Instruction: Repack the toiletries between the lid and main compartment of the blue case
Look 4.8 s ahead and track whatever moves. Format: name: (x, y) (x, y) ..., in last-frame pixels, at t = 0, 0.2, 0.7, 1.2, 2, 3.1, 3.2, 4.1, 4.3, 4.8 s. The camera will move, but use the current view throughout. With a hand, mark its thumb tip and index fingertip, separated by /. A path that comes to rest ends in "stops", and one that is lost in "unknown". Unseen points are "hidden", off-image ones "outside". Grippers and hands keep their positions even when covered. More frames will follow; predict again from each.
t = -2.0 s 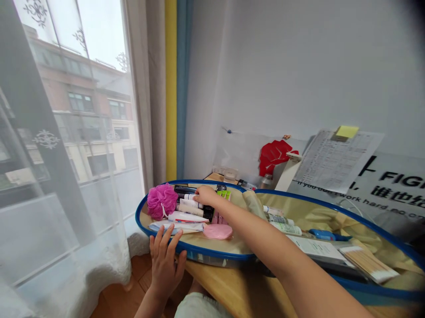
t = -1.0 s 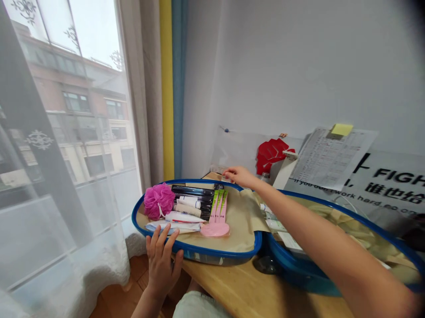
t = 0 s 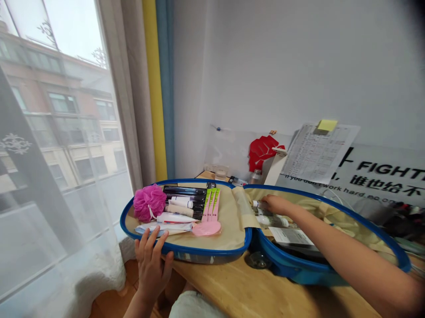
small clear bottle with white cap: (262, 205) (263, 200) (202, 198) (165, 221) stops
small white and orange box: hidden hidden hidden (261, 206) (261, 206) (244, 185) (235, 187) (220, 209) stops
right hand: (267, 208)/(261, 206) (270, 203)/(266, 199) (211, 202)/(209, 198) (173, 224)/(171, 217) (253, 184)/(249, 185) (248, 183)/(246, 176) (240, 185)/(238, 178) (216, 199)/(220, 198) (223, 191)/(223, 191) (284, 219)/(273, 214)

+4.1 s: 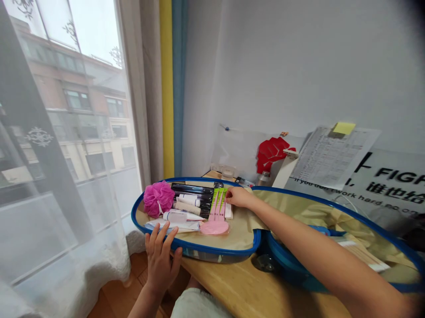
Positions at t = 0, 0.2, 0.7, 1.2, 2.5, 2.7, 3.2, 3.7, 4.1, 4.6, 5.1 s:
long white box: (312, 243) (312, 243) (312, 243) hidden (179, 186) (180, 185) stops
large black cylindrical bottle: (328, 262) (328, 262) (328, 262) (328, 262) (328, 262) (328, 262) (328, 262) (330, 263) (329, 249) (221, 215) (180, 226)
left hand: (176, 245)/(176, 226) (176, 245)/(176, 227) (176, 244)/(176, 227) (176, 244)/(176, 227) (176, 244)/(176, 227) (176, 245)/(176, 227) (176, 244)/(176, 226) (176, 244)/(175, 226) (176, 244)/(175, 226) (175, 243)/(172, 227) (174, 230)/(174, 207)
right hand: (224, 199)/(227, 198) (231, 191)/(231, 191) (294, 223)/(283, 217) unknown

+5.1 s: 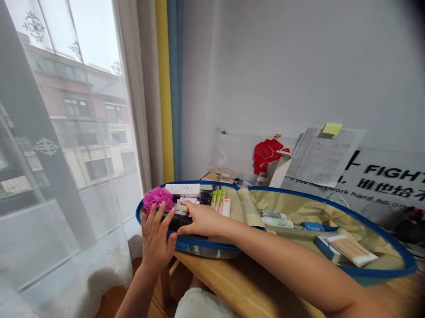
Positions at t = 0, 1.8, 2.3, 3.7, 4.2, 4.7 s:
clear bottle with printed label: (273, 215) (268, 212) (271, 206) (183, 208) stops
right hand: (175, 234)/(179, 202) (276, 215)/(268, 212) (281, 208)/(273, 203) (188, 217)/(187, 202) (264, 200)/(263, 200) (286, 225)/(274, 223)

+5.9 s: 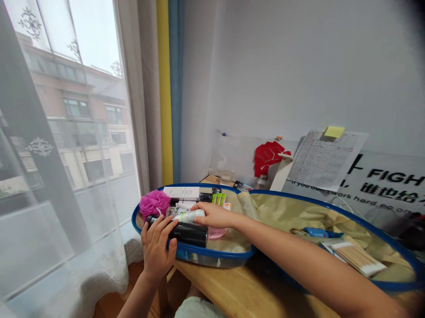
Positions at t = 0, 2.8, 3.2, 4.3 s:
small blue bottle: (316, 232) (314, 230) (301, 193) (184, 203)
right hand: (195, 221)/(189, 210) (327, 227)/(320, 223) (304, 191)/(304, 188) (193, 208)/(192, 203)

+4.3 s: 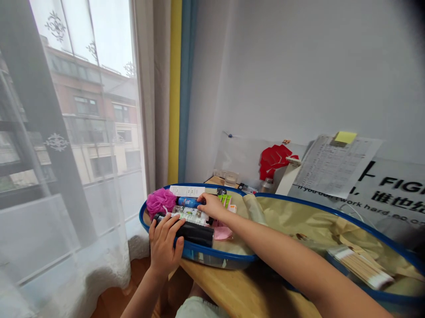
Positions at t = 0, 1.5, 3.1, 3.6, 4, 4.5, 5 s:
tiny amber vial: (301, 237) hidden (276, 312) (256, 256) (246, 229) (237, 206) (237, 212)

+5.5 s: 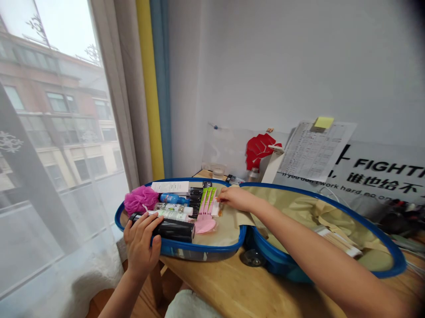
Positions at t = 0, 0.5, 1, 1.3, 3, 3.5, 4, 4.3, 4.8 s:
pack of cotton swabs: (340, 242) (340, 242) (340, 242) (340, 242) hidden (339, 247) (264, 221) (211, 202) (198, 205)
right hand: (222, 202)/(218, 204) (234, 186)/(225, 183) (225, 206)/(220, 208) (226, 207)/(219, 210) (241, 178)/(238, 180) (313, 237)/(324, 233) unknown

